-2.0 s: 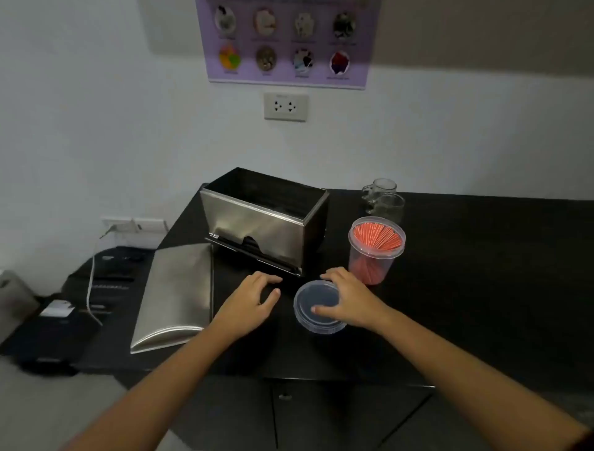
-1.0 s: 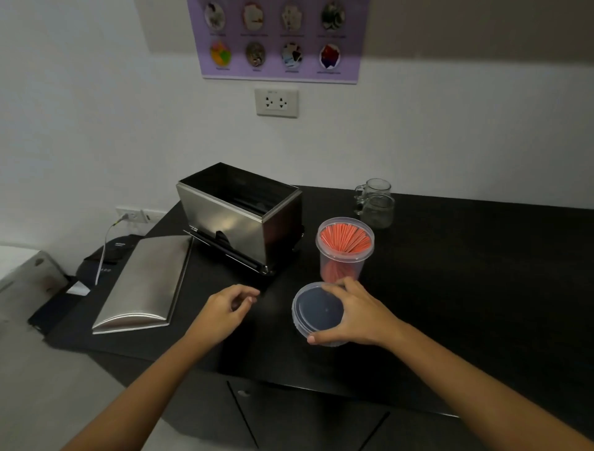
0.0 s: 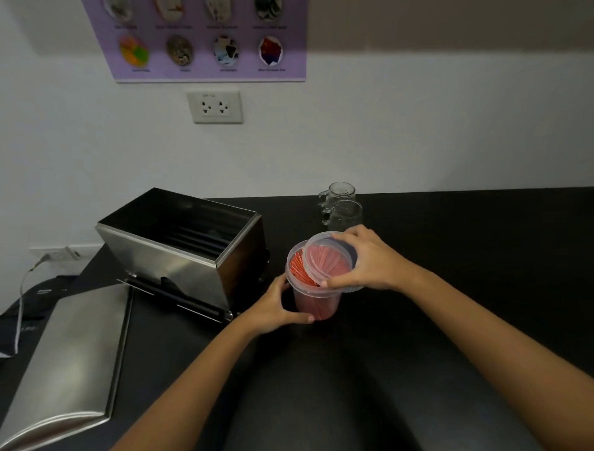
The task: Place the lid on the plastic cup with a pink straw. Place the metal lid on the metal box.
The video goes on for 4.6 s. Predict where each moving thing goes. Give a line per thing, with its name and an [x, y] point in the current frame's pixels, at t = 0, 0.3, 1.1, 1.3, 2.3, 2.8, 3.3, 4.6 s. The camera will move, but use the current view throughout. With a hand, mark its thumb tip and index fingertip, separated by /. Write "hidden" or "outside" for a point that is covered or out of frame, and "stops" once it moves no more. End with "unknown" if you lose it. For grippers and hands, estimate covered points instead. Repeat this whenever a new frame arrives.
round clear plastic lid: [332, 260] [315, 261] [318, 265] [318, 267] [319, 265] [316, 265] [315, 265] [326, 263]
left hand: [315, 318]/[292, 268] [318, 316]/[301, 262] [316, 310]/[306, 265] [317, 310]/[307, 264] [316, 312]/[305, 267] [318, 315]/[306, 269] [321, 314]/[303, 267] [100, 392]/[103, 384]
right hand: [321, 284]/[327, 231] [307, 286]/[307, 232] [295, 288]/[295, 224] [287, 280]/[302, 233] [297, 286]/[304, 236] [309, 297]/[314, 235] [305, 294]/[317, 233] [173, 342]/[170, 319]

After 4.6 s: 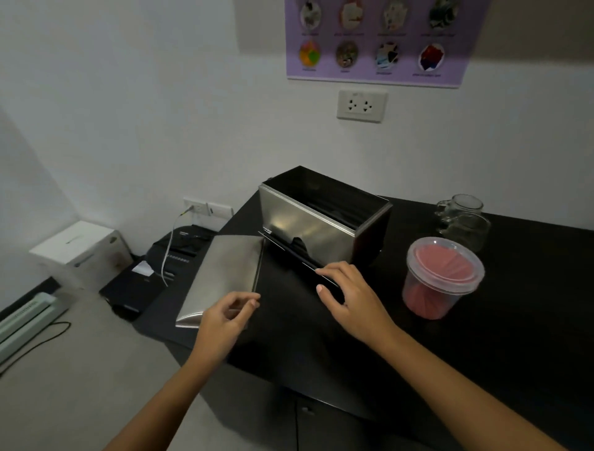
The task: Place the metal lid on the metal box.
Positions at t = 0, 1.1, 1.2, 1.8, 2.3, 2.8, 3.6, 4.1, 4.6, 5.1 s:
curved metal lid: [223, 277] [233, 285] [233, 286] [222, 281] [202, 247] [226, 169] [308, 150] [315, 158] [329, 178] [330, 195]
left hand: [255, 303]/[261, 298] [230, 274]/[210, 267] [231, 275]/[210, 268] [221, 269]/[205, 258] [189, 225]/[181, 222] [216, 151]/[209, 156] [257, 125]/[260, 132] [274, 131]/[276, 138] [288, 147]/[292, 154] [293, 158]/[299, 164]
right hand: [317, 283]/[314, 266] [247, 275]/[267, 268] [247, 274]/[266, 268] [239, 272]/[256, 272] [217, 234]/[234, 227] [255, 182]/[256, 182] [351, 147]/[355, 146] [368, 145]/[361, 145] [378, 166]/[403, 171] [369, 189]/[402, 191]

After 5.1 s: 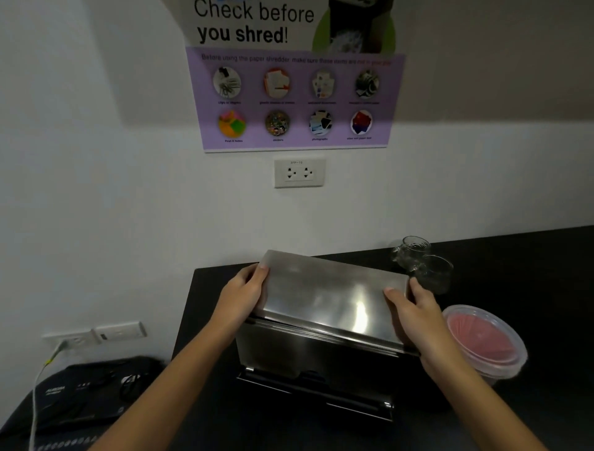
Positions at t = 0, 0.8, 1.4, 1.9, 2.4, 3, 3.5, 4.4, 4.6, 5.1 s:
left hand: [262, 261]/[262, 261] [257, 267]/[256, 268] [264, 268]/[257, 267] [265, 268]/[257, 266] [253, 302]/[256, 293] [250, 302]/[254, 290] [271, 253]/[277, 271] [268, 253]/[271, 263] [260, 258]/[259, 252] [344, 247]/[351, 237]
right hand: [385, 283]/[408, 271] [374, 287]/[400, 275] [378, 287]/[402, 275] [378, 289]/[400, 276] [390, 330]/[391, 309] [395, 331]/[394, 308] [392, 276]/[382, 283] [390, 278]/[388, 282] [398, 277]/[394, 278] [471, 279]/[465, 274]

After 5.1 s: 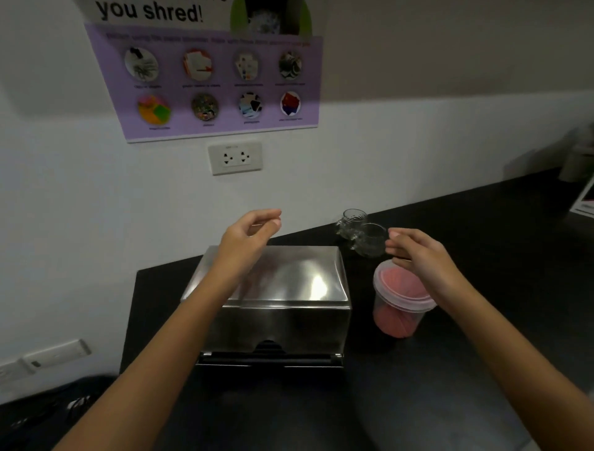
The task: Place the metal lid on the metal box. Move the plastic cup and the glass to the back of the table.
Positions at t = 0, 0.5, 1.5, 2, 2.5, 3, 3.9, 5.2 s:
round clear plastic lid: [404, 284] [404, 284] [402, 279] [366, 257] [338, 235] [324, 220] stops
clear plastic cup of pink straws: [400, 311] [400, 311] [403, 305] [367, 280] [341, 256] [325, 240] stops
left hand: [279, 219]/[284, 209] [393, 225]/[403, 215] [417, 315]/[380, 285] [384, 285]/[350, 266] [356, 257]/[323, 248] [338, 240]/[310, 236] [336, 237]/[309, 232] [317, 193]/[304, 182]
right hand: [391, 233]/[387, 230] [429, 232]/[428, 225] [419, 269]/[407, 270] [418, 259]/[410, 255] [397, 246]/[392, 235] [391, 246]/[388, 235] [392, 246]/[388, 235] [359, 200]/[349, 190]

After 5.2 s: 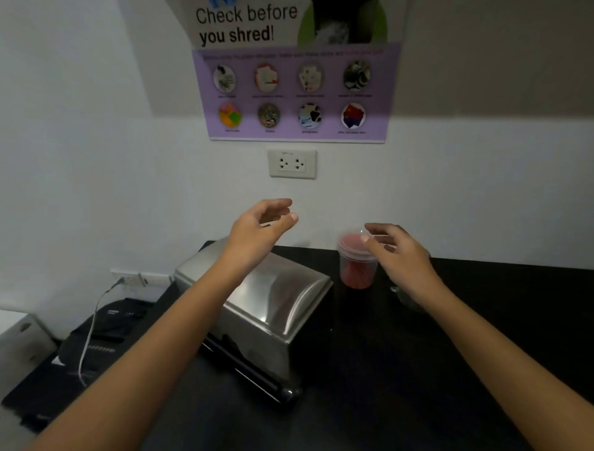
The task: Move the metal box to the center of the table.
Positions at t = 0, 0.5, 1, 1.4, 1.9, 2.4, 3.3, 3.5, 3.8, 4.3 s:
curved metal lid: [260, 286] [260, 286] [252, 282] [258, 267] [263, 247] [264, 230] [266, 218] stops
metal dispenser box: [260, 339] [260, 339] [250, 330] [257, 315] [263, 291] [264, 270] [264, 255] stops
left hand: [296, 212]/[293, 198] [202, 241]/[193, 219] [200, 292]/[196, 245] [206, 294]/[203, 247] [216, 283]/[205, 236] [220, 263]/[215, 222] [225, 246]/[220, 214] stops
right hand: [363, 234]/[363, 220] [303, 291]/[325, 266] [252, 341]/[316, 280] [279, 320]/[321, 266] [289, 282]/[313, 238] [290, 259]/[309, 223] [290, 244]/[304, 214] stops

